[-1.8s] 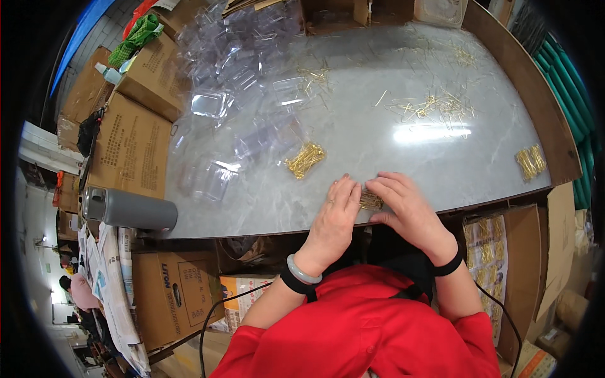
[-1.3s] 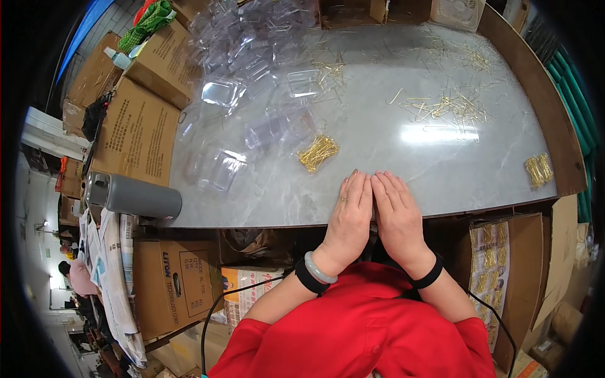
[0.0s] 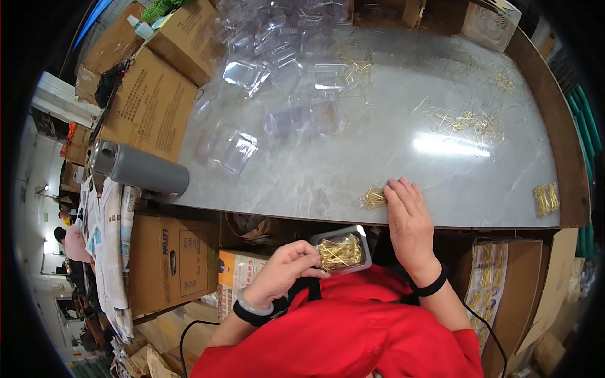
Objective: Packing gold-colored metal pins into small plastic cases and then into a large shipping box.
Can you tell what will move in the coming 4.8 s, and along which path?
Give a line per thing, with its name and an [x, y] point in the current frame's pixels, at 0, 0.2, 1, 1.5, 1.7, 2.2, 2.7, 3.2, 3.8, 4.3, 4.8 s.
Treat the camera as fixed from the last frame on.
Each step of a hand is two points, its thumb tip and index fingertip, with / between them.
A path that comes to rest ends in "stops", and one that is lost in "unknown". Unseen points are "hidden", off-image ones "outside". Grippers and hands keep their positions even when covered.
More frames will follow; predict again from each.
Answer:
clear plastic case of gold pins: [341, 251] [354, 245] [358, 218] [381, 193] [381, 193] [377, 191] [373, 189] [368, 190] [417, 187] [511, 199] [522, 194]
left hand: [314, 253]/[318, 259] [334, 247]/[338, 251] [343, 219]/[344, 220] [374, 212]/[372, 177] [373, 212]/[375, 179] [367, 211]/[368, 179] [369, 210]/[361, 177] [378, 247]/[356, 170] [372, 232]/[347, 165] [369, 216]/[352, 170] [368, 216]/[355, 171]
right hand: [396, 206]/[390, 188] [396, 206]/[388, 188] [375, 224]/[369, 209] [392, 206]/[395, 181] [387, 219]/[393, 189] [397, 198]/[408, 175] [372, 221]/[389, 178] [357, 220]/[371, 178] [403, 202]/[419, 175] [498, 198]/[520, 198] [509, 188]/[535, 199]

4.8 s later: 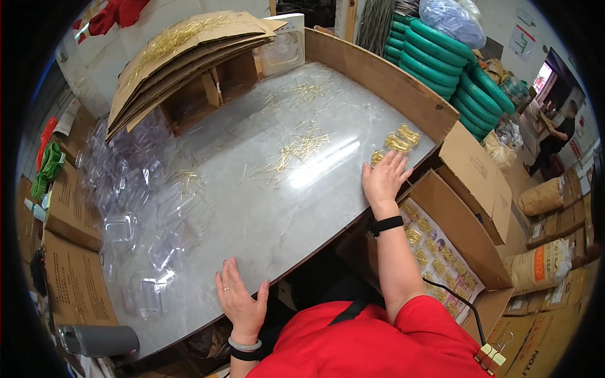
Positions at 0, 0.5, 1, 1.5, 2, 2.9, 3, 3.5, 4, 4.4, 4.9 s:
clear plastic case of gold pins: [380, 160] [382, 161] [384, 161] [380, 163] [421, 211] [454, 331] [453, 332] [446, 338] [449, 332] stops
left hand: [265, 282]/[230, 260] [264, 283]/[239, 261] [264, 286]/[242, 265] [259, 282]/[236, 264] [255, 280]/[230, 259] [230, 278]/[211, 255] [230, 278]/[211, 255] [231, 279]/[211, 255] [237, 280]/[216, 258] [251, 282]/[227, 262] [258, 283]/[230, 265]
right hand: [366, 166]/[394, 151] [382, 167]/[402, 155] [400, 163]/[397, 169] [391, 167]/[390, 172] [428, 210]/[427, 211] [460, 328]/[459, 327] [460, 329]/[457, 328] [451, 334]/[451, 334] [454, 251]/[452, 254] [437, 184]/[432, 185] [405, 145]/[402, 151]

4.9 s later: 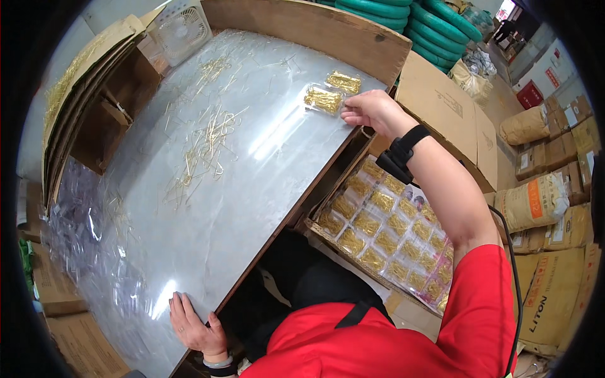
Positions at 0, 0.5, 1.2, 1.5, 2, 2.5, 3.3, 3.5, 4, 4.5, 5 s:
clear plastic case of gold pins: [323, 99] [324, 107] [463, 263] [464, 278] [456, 280] [457, 279] [457, 278] [457, 278] [457, 278] [457, 278] hidden
clear plastic case of gold pins: [343, 82] [343, 82] [343, 82] [343, 82] [343, 82] [343, 82] [343, 82] [343, 82] [358, 96] [465, 242] [468, 255]
left hand: [210, 310]/[181, 296] [207, 310]/[180, 294] [188, 306]/[165, 289] [184, 307]/[161, 289] [182, 308]/[159, 290] [185, 309]/[163, 291] [206, 309]/[178, 295] [211, 304]/[183, 292] [212, 305]/[184, 292] [198, 308]/[172, 294] [196, 304]/[172, 289]
right hand: [345, 97]/[343, 105] [343, 103]/[342, 110] [470, 254]/[473, 256] [472, 266]/[473, 266] [460, 268]/[460, 267] [463, 267]/[462, 265] [407, 130]/[399, 128] [369, 82]/[369, 87] [376, 95]/[374, 98] [472, 251]/[469, 251] [467, 265]/[467, 263]

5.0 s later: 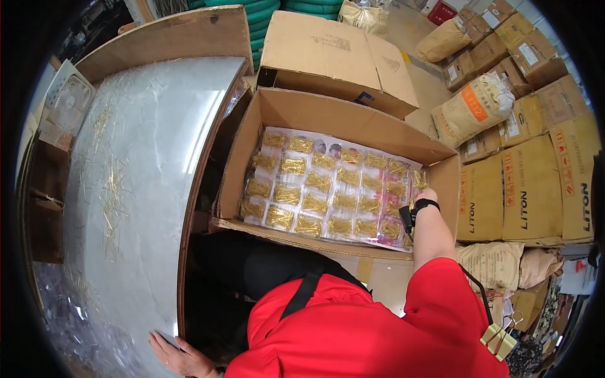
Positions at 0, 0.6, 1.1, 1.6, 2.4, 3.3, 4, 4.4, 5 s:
newspaper sheet: hidden hidden hidden outside outside hidden outside outside [124, 275]
left hand: [173, 336]/[151, 332] [172, 337]/[150, 333] [182, 334]/[158, 331] [203, 324]/[180, 328] outside unknown
right hand: [425, 189]/[424, 188] [422, 194]/[421, 191] [423, 189]/[419, 185] [360, 123]/[359, 128] [176, 300]/[175, 299] [178, 303]/[175, 301] outside outside [316, 192]/[270, 154]

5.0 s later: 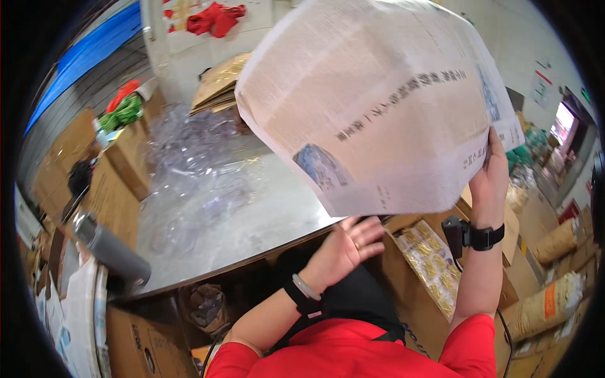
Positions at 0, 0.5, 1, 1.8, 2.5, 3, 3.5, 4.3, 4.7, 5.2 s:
newspaper sheet: [378, 109] [469, 205] [475, 223] [471, 238] [472, 230] [469, 236] [468, 234] [454, 239] [451, 244] [455, 224]
left hand: [342, 219]/[367, 213] [394, 203]/[395, 199] [401, 204]/[404, 192] [400, 210]/[397, 211] [410, 217]/[397, 212] [414, 217]/[401, 212] [423, 216]/[417, 208] [436, 213]/[440, 200] [377, 216]/[382, 208] [369, 230]/[373, 224]
right hand: [491, 127]/[480, 116] [527, 282]/[532, 279] [505, 310]/[505, 312] [496, 323]/[493, 327] [472, 265]/[474, 244] [467, 273]/[473, 253] [453, 227]/[456, 212] [444, 193]/[442, 189] [442, 194]/[440, 191] [440, 214]/[441, 195]

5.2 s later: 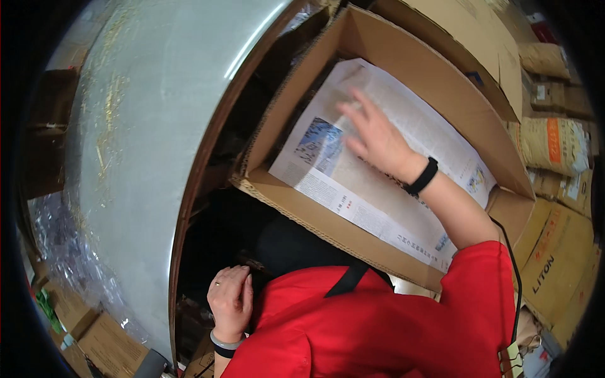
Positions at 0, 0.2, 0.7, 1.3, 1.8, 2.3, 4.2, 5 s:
newspaper sheet: [378, 165] [393, 163] [417, 182] outside stops
loose pile of gold pins: [111, 109] [111, 109] [111, 109] [111, 109] [111, 109] [136, 95] [153, 269] [151, 271]
right hand: [350, 140]/[342, 108] [356, 224]/[342, 193] [386, 195]/[383, 161] [537, 213]/[550, 192] [186, 228]/[153, 176] [149, 84]/[143, 46] [181, 244]/[131, 234] [182, 255]/[150, 243]

